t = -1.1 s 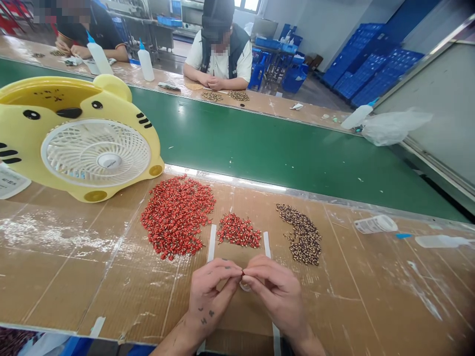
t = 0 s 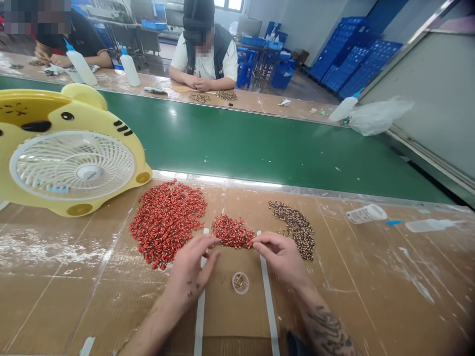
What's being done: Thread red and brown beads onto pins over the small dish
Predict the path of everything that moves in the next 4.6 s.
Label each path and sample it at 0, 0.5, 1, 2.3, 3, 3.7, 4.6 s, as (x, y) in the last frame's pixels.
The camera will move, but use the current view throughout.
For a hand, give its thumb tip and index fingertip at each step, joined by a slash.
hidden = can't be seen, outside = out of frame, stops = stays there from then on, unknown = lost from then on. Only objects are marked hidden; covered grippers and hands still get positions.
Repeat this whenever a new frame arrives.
red bead: (251, 243) (253, 232) hidden hidden hidden hidden hidden
red bead: hidden hidden (207, 251) (226, 278) (230, 275) stops
left hand: (215, 251)/(222, 242) (198, 230)/(201, 236) (205, 250)/(207, 246) (225, 276)/(225, 272) (230, 277)/(230, 274) (226, 272)/(225, 268) (227, 275)/(228, 274)
right hand: (253, 243)/(250, 246) (257, 233)/(251, 235) (242, 272)/(244, 277) (245, 278)/(250, 284) (251, 271)/(251, 277) (268, 252)/(270, 256) (252, 271)/(246, 273)

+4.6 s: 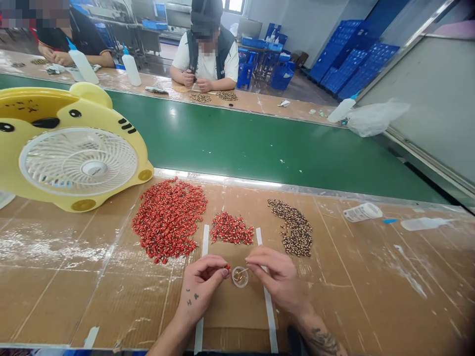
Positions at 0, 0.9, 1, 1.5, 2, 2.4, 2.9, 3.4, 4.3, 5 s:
red bead: (228, 268) (228, 270) (229, 270) (231, 278) (237, 264) (250, 229) (253, 231) hidden hidden hidden
red bead: hidden hidden hidden hidden hidden hidden hidden (219, 258) (225, 268) (229, 269)
left hand: (228, 269)/(229, 268) (226, 272)/(233, 271) (226, 273)/(233, 272) (227, 281)/(234, 281) (233, 269)/(242, 271) (196, 250)/(205, 249) (196, 245)/(201, 248) (218, 259)/(221, 252) (224, 264)/(225, 262) (230, 269)/(229, 265)
right hand: (252, 264)/(246, 266) (235, 272)/(230, 276) (234, 273)/(229, 276) (234, 279)/(228, 283) (238, 267)/(235, 271) (253, 227)/(251, 230) (256, 232)/(252, 234) (243, 271)/(245, 274) (244, 276)/(244, 281) (245, 276)/(250, 283)

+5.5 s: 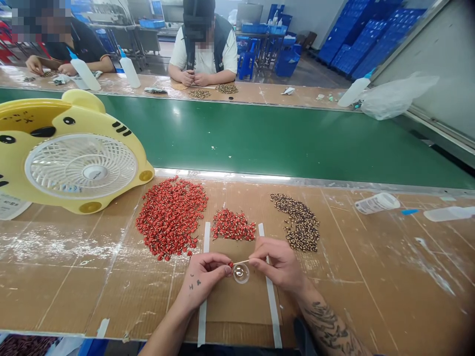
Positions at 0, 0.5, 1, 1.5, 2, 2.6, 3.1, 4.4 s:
red bead: (232, 266) (230, 265) (230, 264) (229, 264) (230, 263) (226, 262) (228, 263) (245, 225)
brown bead: hidden hidden hidden (285, 225) (280, 233) (228, 261) hidden hidden
left hand: (233, 269)/(232, 267) (232, 268)/(232, 266) (230, 266)/(230, 262) (230, 266)/(230, 262) (229, 265)/(231, 264) (226, 265)/(232, 266) (225, 267)/(233, 265) (221, 242)/(222, 224)
right hand: (251, 261)/(252, 266) (247, 256)/(253, 266) (266, 240)/(267, 243) (289, 225)/(285, 230) (281, 235)/(280, 237) (229, 265)/(225, 266) (231, 265)/(226, 267) (248, 223)/(245, 224)

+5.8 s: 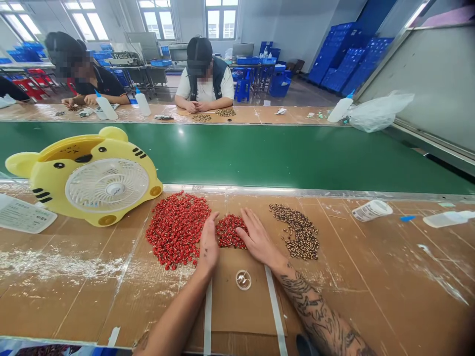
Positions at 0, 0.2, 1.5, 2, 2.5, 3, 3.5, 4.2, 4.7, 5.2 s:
thin wooden pin: (243, 278) (243, 278) hidden hidden hidden (242, 277) (243, 279) (243, 262) (246, 277) (243, 277)
left hand: (209, 220)/(217, 212) (226, 216)/(229, 208) unknown

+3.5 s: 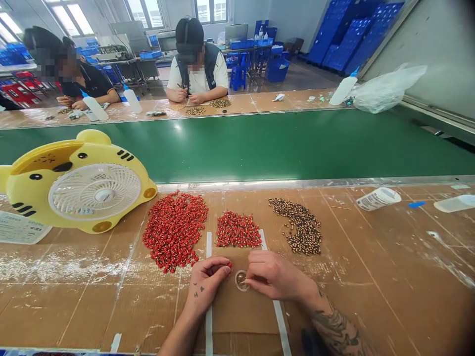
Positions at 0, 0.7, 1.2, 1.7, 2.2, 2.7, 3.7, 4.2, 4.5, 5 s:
thin wooden pin: (243, 281) (241, 265) (245, 279) stops
red bead: (230, 265) (231, 267) (229, 266) (229, 265) (228, 264) (227, 266) (229, 271) (242, 242) (244, 229) hidden
brown bead: hidden hidden hidden hidden (264, 238) (229, 264) hidden hidden hidden hidden
left hand: (229, 267)/(230, 263) (232, 269)/(231, 266) (230, 267)/(229, 264) (231, 267)/(229, 263) (227, 265)/(228, 263) (223, 271)/(226, 268) (226, 278)/(230, 276) (214, 256)/(219, 247) (194, 261)/(202, 266) (196, 258)/(201, 265)
right hand: (246, 277)/(253, 283) (248, 261)/(252, 268) (247, 271)/(259, 277) (286, 232)/(283, 234) (267, 240)/(264, 241) (230, 265)/(226, 266) (232, 274)/(230, 279) (243, 240)/(241, 245) (247, 227)/(244, 229) (243, 274)/(244, 275)

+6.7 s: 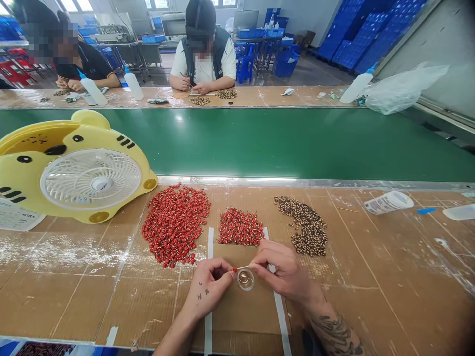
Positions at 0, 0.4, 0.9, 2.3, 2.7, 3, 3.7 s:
thin wooden pin: (243, 267) (248, 279) (246, 278) hidden hidden hidden hidden
left hand: (233, 272)/(234, 282) (233, 271)/(232, 282) (232, 270)/(230, 282) (239, 273)/(240, 285) (237, 272)/(240, 285) (239, 273)/(241, 285) (241, 279)/(244, 292)
right hand: (250, 265)/(255, 271) (254, 273)/(263, 279) (295, 224)/(290, 224) (244, 270)/(242, 276) (246, 270)/(243, 277) (243, 272)/(240, 278) (242, 276)/(240, 280)

